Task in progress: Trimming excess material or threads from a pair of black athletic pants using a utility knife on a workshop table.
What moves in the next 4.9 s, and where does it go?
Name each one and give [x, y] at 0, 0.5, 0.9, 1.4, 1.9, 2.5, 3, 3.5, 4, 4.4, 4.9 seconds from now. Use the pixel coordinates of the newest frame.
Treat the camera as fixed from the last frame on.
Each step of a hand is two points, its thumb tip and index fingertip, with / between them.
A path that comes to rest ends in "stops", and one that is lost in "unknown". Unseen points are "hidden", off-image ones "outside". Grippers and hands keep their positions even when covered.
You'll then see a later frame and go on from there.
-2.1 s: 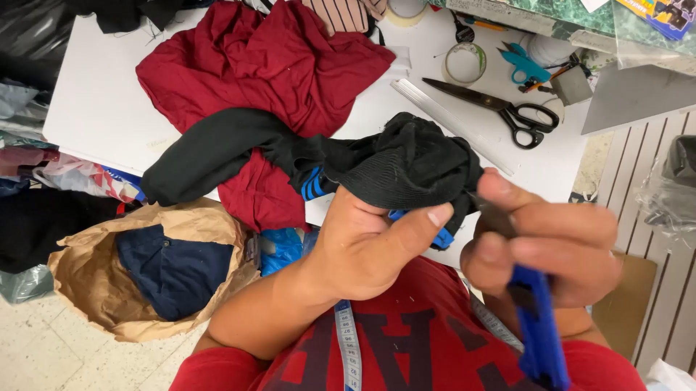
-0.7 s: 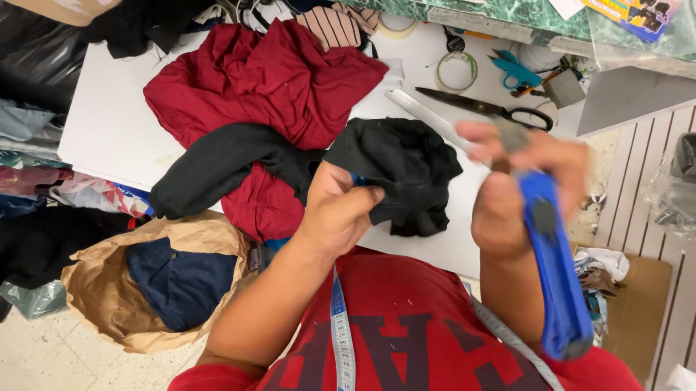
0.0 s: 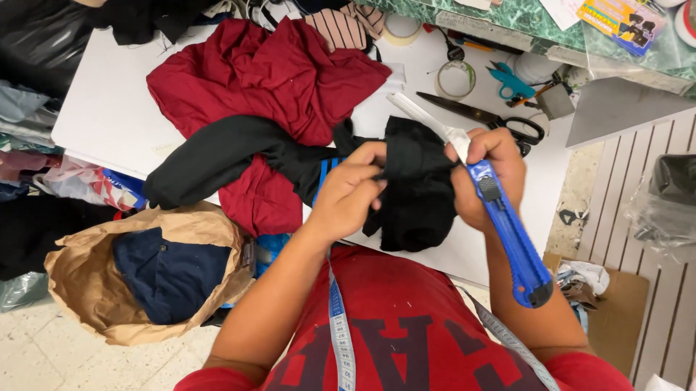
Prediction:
black athletic pants with blue stripes: [315, 168] [323, 176] [328, 178] [325, 174] [299, 164] [324, 170] [322, 165] [319, 169] [322, 169] stops
blue utility knife: [502, 223] [524, 215] [496, 206] [487, 218] [497, 219] [493, 195] [555, 208] [555, 203] [547, 300] [516, 287] [523, 299]
left hand: [383, 181]/[381, 206] [395, 183]/[412, 165] [413, 249]/[416, 240] [405, 197]/[420, 179] [402, 188]/[402, 180] [437, 241]/[419, 222] [402, 226]/[370, 232] [411, 235]/[402, 234] [439, 199]/[426, 208] [431, 214]/[428, 225] [416, 230]/[411, 237]
right hand: [456, 158]/[472, 163] [425, 196]/[453, 180] [430, 184]/[445, 169] [417, 198]/[443, 170] [422, 202]/[451, 174] [450, 201]/[423, 173] [450, 183]/[492, 165] [452, 161]/[498, 145] [502, 247]/[474, 231] [470, 237]/[496, 230] [474, 256]/[493, 251]

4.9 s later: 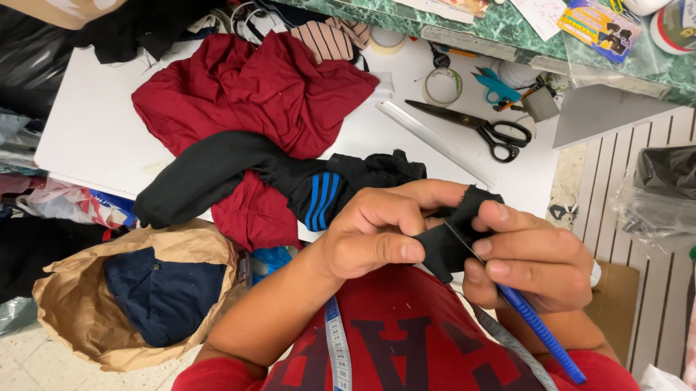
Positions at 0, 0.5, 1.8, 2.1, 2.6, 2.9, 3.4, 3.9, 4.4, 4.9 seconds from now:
black athletic pants with blue stripes: [321, 193] [319, 194] [323, 189] [292, 169] [312, 185] [316, 185] [321, 192] [322, 193] [323, 191] [325, 187]
blue utility knife: [524, 311] [541, 319] [567, 326] [506, 226] [509, 230] [485, 226] [509, 301] [494, 299] [502, 305] [511, 313]
left hand: [416, 249]/[411, 256] [403, 280]/[401, 280] [366, 281]/[371, 281] [361, 203]/[343, 202] [415, 214]/[392, 229] [428, 227]/[404, 239] [423, 210]/[431, 226] [427, 233]/[435, 247] [418, 258]/[426, 272] [411, 276]/[414, 285]
right hand: [474, 269]/[492, 264] [497, 285]/[508, 280] [537, 294]/[540, 281] [424, 182]/[452, 186] [447, 163]/[484, 174] [420, 169]/[468, 164] [462, 241]/[481, 230] [452, 249]/[470, 244] [462, 255]/[486, 263] [495, 276]/[506, 279]

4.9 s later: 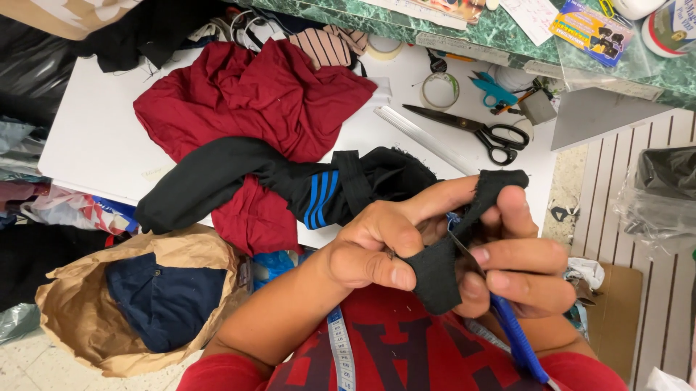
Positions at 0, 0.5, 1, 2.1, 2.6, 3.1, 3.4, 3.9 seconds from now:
black athletic pants with blue stripes: [320, 192] [320, 192] [323, 191] [297, 187] [311, 196] stops
blue utility knife: [505, 315] [517, 321] [515, 322] [510, 226] [508, 228] [546, 329] [517, 309] [527, 317]
left hand: [405, 279]/[408, 288] [389, 293]/[392, 301] [386, 292]/[395, 304] [408, 205]/[381, 218] [409, 242]/[385, 248] [421, 229]/[425, 245] [416, 232]/[423, 247] [418, 263]/[429, 273]
right hand: [489, 278]/[499, 282] [501, 289]/[507, 287] [486, 281]/[486, 276] [437, 154]/[484, 166] [427, 161]/[472, 162] [481, 291]/[459, 284] [464, 254]/[491, 251] [469, 264]/[489, 273]

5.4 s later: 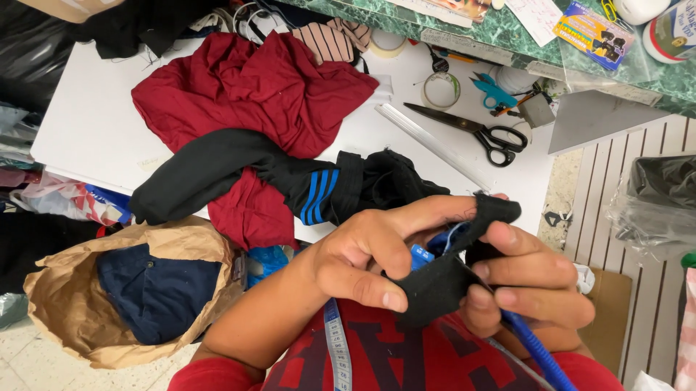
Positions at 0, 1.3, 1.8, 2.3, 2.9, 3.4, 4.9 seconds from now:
blue utility knife: [522, 335] [498, 295] [501, 230] [506, 258] [514, 237] [544, 327] [539, 331]
left hand: [393, 302]/[381, 295] [394, 224]/[386, 223] [397, 238]/[384, 228] [397, 234]/[389, 230] [414, 264]/[399, 264] [419, 221]/[430, 224] [423, 269]/[411, 284]
right hand: [492, 291]/[511, 300] [417, 251]/[454, 258] [405, 230]/[432, 218] [423, 211]/[456, 216] [417, 191]/[454, 189] [496, 280]/[502, 279] [485, 281]/[510, 289]

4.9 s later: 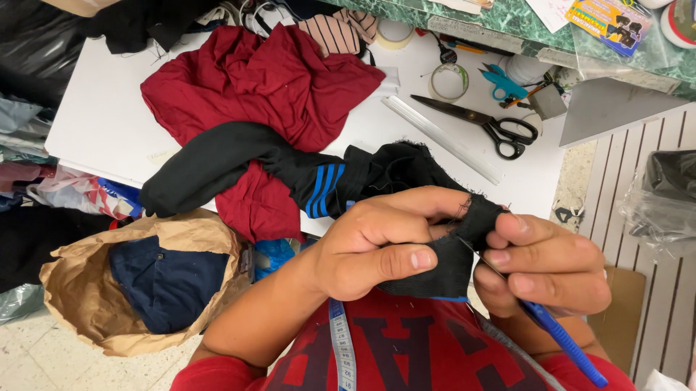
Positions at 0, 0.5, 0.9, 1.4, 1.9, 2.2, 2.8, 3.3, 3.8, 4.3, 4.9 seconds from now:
black athletic pants with blue stripes: [322, 184] [320, 182] [324, 182] [324, 178] [308, 170] [312, 172] [323, 176] [317, 181] [328, 180] stops
blue utility knife: [546, 323] [552, 328] [557, 326] [560, 328] [494, 237] [515, 237] [570, 233] [486, 250] [523, 302] [516, 300] [502, 284]
left hand: [427, 257]/[416, 274] [416, 276]/[401, 282] [418, 278]/[404, 284] [402, 280]/[389, 284] [401, 198]/[387, 206] [416, 196]/[413, 178] [417, 199]/[410, 208] [428, 224]/[438, 221] [441, 190]/[448, 193] [445, 209]/[467, 195] [440, 201]/[459, 199]
right hand: [492, 272]/[517, 279] [495, 273]/[520, 285] [511, 280]/[544, 289] [517, 293]/[542, 297] [411, 190]/[442, 188] [425, 188]/[463, 183] [480, 179]/[537, 173] [416, 177]/[424, 178] [487, 245]/[526, 246] [491, 244]/[527, 252] [472, 231]/[494, 237]

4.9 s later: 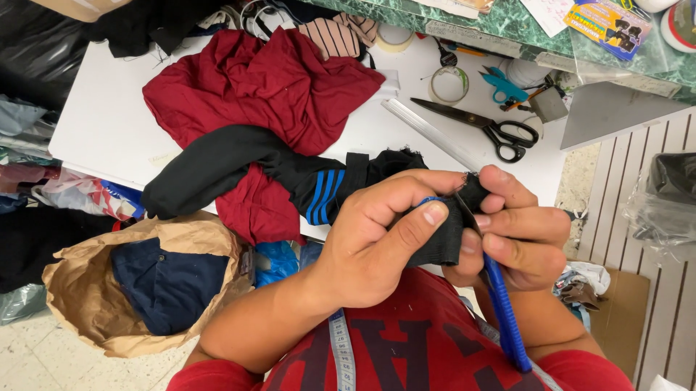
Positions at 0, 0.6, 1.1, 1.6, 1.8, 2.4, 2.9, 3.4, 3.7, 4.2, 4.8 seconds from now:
black athletic pants with blue stripes: [322, 189] [326, 183] [325, 184] [327, 181] [323, 186] [317, 179] [304, 171] [315, 178] [310, 182] stops
blue utility knife: [498, 291] [518, 305] [506, 301] [543, 311] [516, 251] [502, 243] [493, 248] [486, 240] [494, 222] [482, 291] [479, 291]
left hand: [435, 208]/[455, 205] [435, 219]/[456, 233] [444, 235]/[456, 248] [430, 230]/[434, 249] [418, 217]/[412, 229] [393, 216]/[379, 229] [387, 205]/[392, 211] [392, 217]/[393, 220] [387, 220]/[380, 228] [400, 200]/[400, 204] [405, 182]/[407, 183]
right hand: [469, 237]/[491, 244] [506, 268]/[525, 271] [480, 240]/[508, 253] [554, 295]/[561, 270] [463, 221]/[496, 173] [415, 177]/[449, 183] [405, 189]/[434, 193] [397, 194]/[428, 193] [398, 190]/[430, 180] [444, 235]/[458, 227] [444, 237]/[463, 223]

